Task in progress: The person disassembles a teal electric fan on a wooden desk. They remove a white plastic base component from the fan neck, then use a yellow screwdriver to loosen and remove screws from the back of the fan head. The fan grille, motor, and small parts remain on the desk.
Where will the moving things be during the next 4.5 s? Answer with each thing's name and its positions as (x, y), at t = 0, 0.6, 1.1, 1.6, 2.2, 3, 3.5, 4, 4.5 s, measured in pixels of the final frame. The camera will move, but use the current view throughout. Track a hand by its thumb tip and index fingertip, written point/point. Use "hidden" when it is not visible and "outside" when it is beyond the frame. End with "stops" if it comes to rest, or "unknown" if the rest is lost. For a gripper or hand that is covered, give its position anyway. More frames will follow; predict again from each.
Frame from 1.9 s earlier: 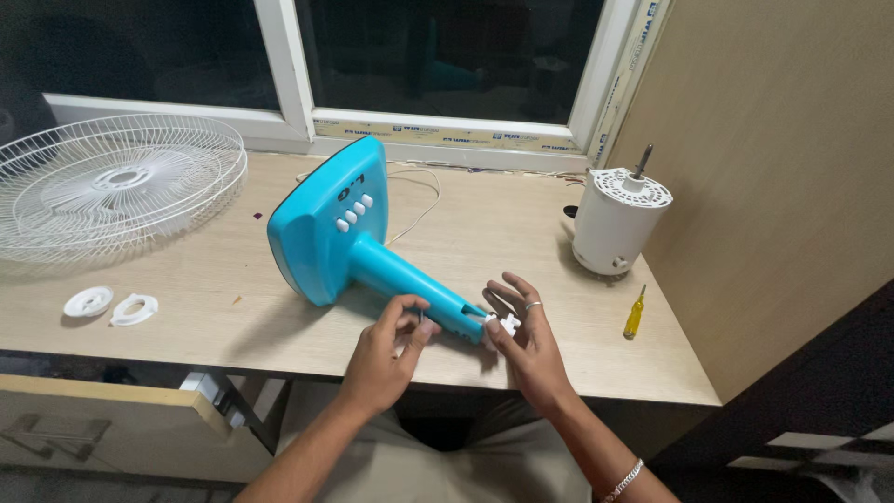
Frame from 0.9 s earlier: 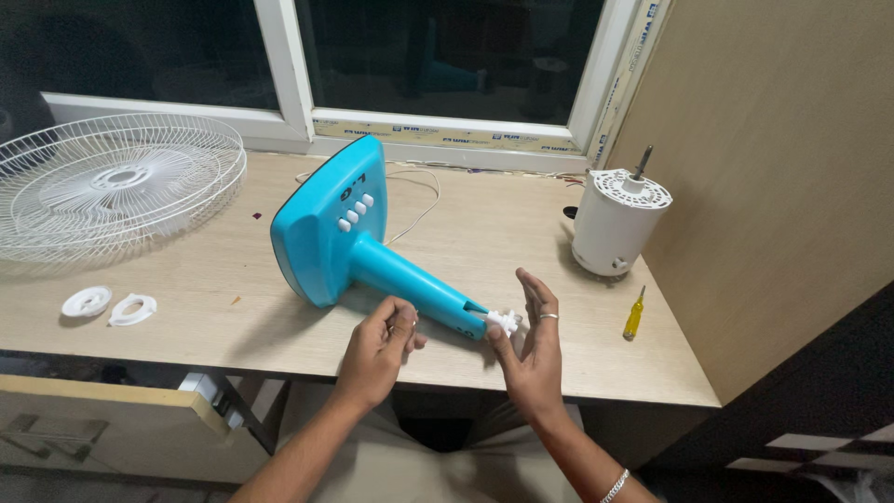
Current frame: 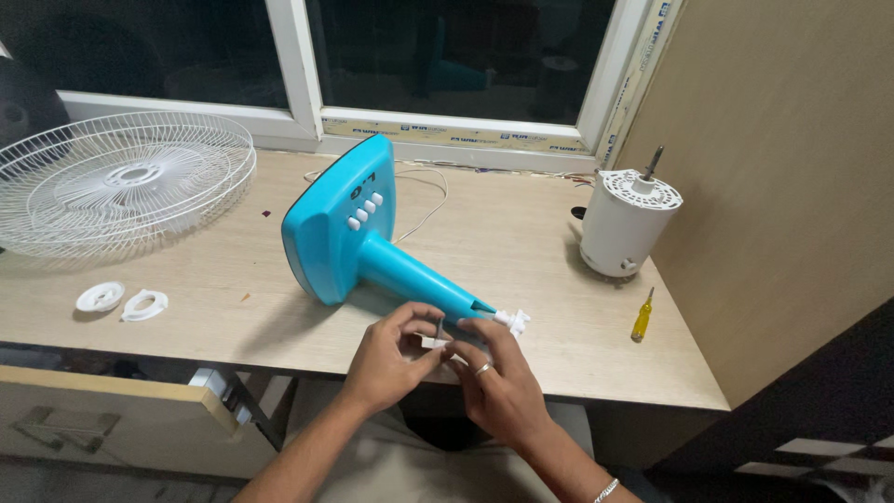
white knob with metal bolt: (436, 340) (373, 341) (329, 333) (241, 315) (78, 320) (74, 311) (83, 312) stops
white plastic neck joint: (513, 323) (513, 323) (513, 323) (513, 323) (513, 323) (513, 323) (513, 323) (513, 323) (511, 290)
left hand: (447, 352)/(439, 322) (386, 347)/(382, 329) (347, 333)/(338, 319) (242, 317)/(247, 301) (69, 325)/(60, 316) (119, 338)/(123, 313) (204, 321)/(213, 307) (425, 329)/(419, 303) (423, 264)/(428, 266)
right hand: (456, 365)/(451, 343) (434, 370)/(438, 337) (382, 363)/(391, 331) (336, 350)/(330, 328) (292, 372)/(287, 345) (291, 368)/(285, 350) (312, 366)/(311, 347) (558, 306)/(555, 272) (514, 310)/(528, 266)

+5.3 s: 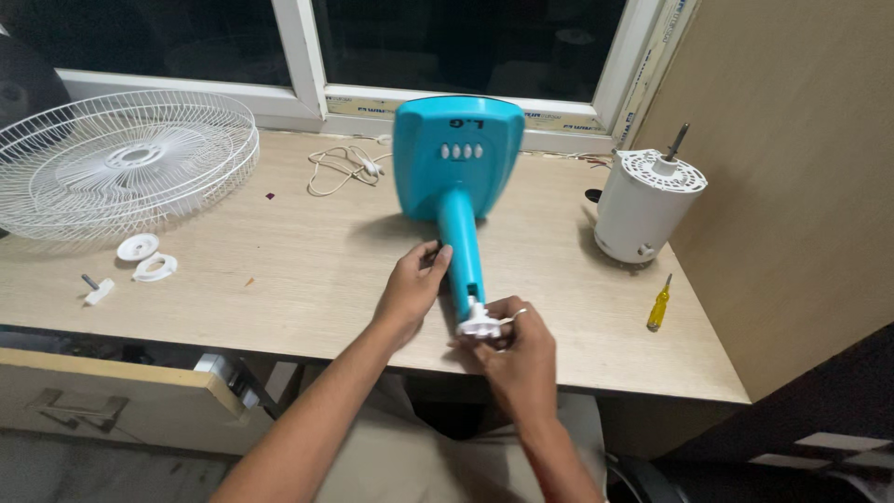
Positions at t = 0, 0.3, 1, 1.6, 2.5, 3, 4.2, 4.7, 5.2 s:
teal fan base with neck: (457, 198) (485, 205) (483, 209) (493, 221) stops
yellow screwdriver: (658, 307) (658, 307) (658, 307) (656, 310) (466, 292) (460, 326) (454, 319) (448, 323) (440, 322)
white plastic neck joint: (479, 324) (417, 322) (382, 290) (372, 284) (378, 289) stops
left hand: (450, 248)/(444, 246) (420, 249)/(436, 261) (408, 312)/(404, 270) (394, 305)/(386, 263) (400, 309)/(392, 265) (401, 310)/(392, 266) (402, 313)/(395, 265) (402, 316)/(396, 270) (403, 317)/(398, 278)
right hand: (465, 336)/(485, 316) (426, 338)/(430, 317) (601, 290)/(617, 281) (634, 320)/(646, 310) (469, 306)/(470, 298) (448, 323)/(446, 318) (446, 327)/(448, 306) (441, 329)/(451, 319) (445, 337)/(440, 319)

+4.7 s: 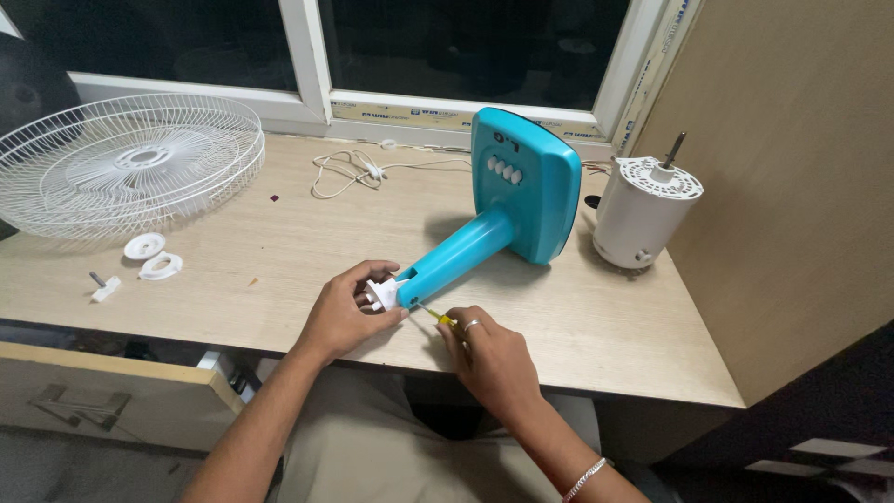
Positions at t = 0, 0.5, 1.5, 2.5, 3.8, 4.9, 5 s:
right hand: (441, 329)/(451, 319) (444, 338)/(440, 320) (432, 345)/(439, 324) (439, 341)/(436, 319) (447, 330)/(447, 321) stops

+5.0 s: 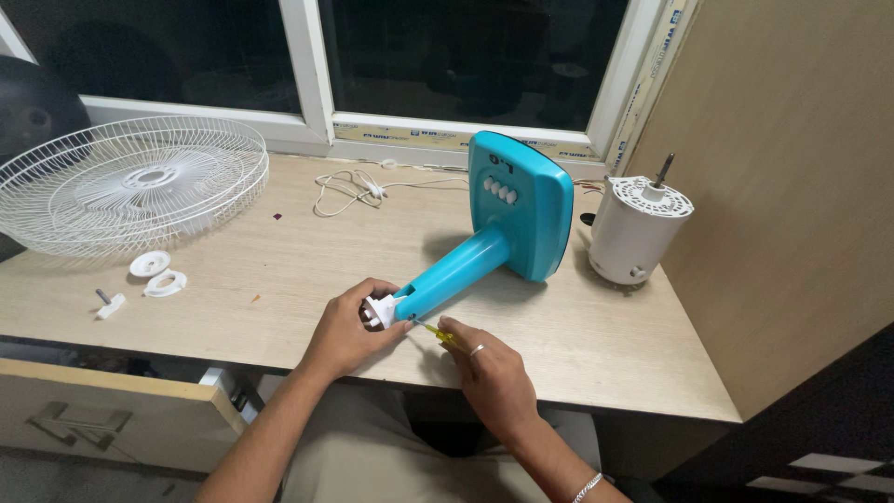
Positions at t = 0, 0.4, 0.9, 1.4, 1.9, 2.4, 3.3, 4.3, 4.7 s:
right hand: (449, 346)/(443, 320) (450, 351)/(447, 321) (432, 354)/(447, 325) (441, 353)/(448, 334) (441, 349)/(454, 334) (441, 351)/(449, 333) (440, 344)/(446, 332) (439, 350)/(447, 329) (442, 353)/(443, 340)

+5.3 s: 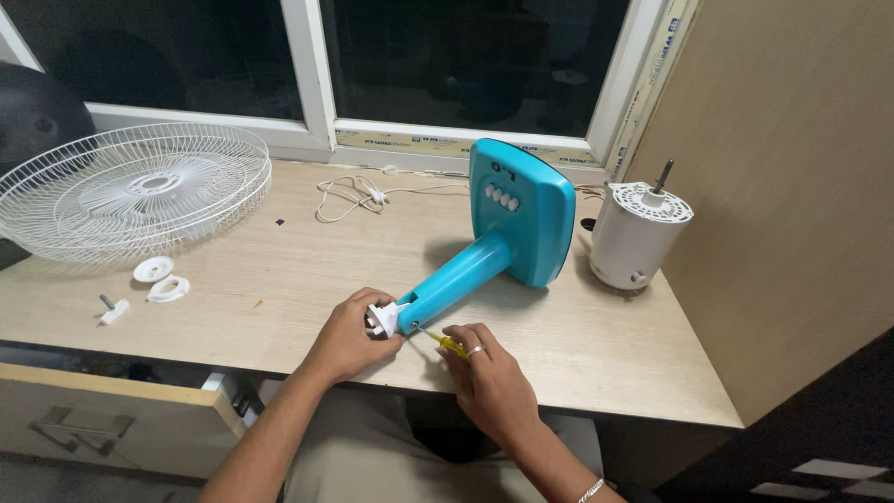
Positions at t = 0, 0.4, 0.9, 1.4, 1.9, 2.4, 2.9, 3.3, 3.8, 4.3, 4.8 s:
yellow screwdriver: (450, 345) (437, 339) (451, 344) (435, 341) (446, 344) (435, 342) (466, 341) (502, 314) (524, 337) stops
right hand: (442, 352)/(448, 332) (445, 356)/(441, 339) (441, 352)/(448, 336) (446, 359)/(439, 343) (440, 354)/(444, 336) (441, 359)/(439, 345) (461, 357)/(459, 334) (502, 345)/(493, 323) (454, 340)/(448, 326) (417, 338)/(422, 324) (414, 340)/(423, 324)

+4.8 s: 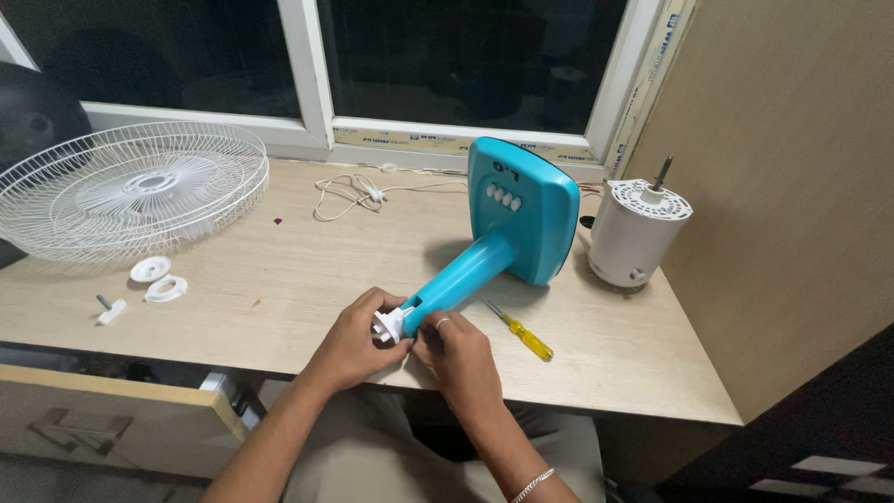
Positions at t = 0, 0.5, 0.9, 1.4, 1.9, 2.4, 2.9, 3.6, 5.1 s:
teal fan base with neck: (497, 249) (496, 248) (496, 247) (497, 247) (498, 246) (498, 245) (478, 222) (465, 215) (412, 207)
white plastic neck joint: (390, 324) (388, 321) (387, 320) (388, 322) (386, 322) (389, 322) (427, 319) (446, 330) (431, 320)
left hand: (408, 342)/(400, 309) (408, 340)/(402, 300) (407, 338)/(403, 296) (399, 338)/(402, 298) (401, 331)/(395, 304) (403, 326)/(395, 302) (440, 353)/(418, 297) (425, 343)/(433, 299) (421, 344)/(433, 315)
right hand: (414, 338)/(423, 322) (427, 338)/(432, 324) (444, 316)/(444, 319) (441, 315)/(436, 310) (431, 341)/(414, 299) (433, 321)/(423, 291) (411, 330)/(463, 280) (455, 300)/(473, 285) (412, 333)/(452, 282)

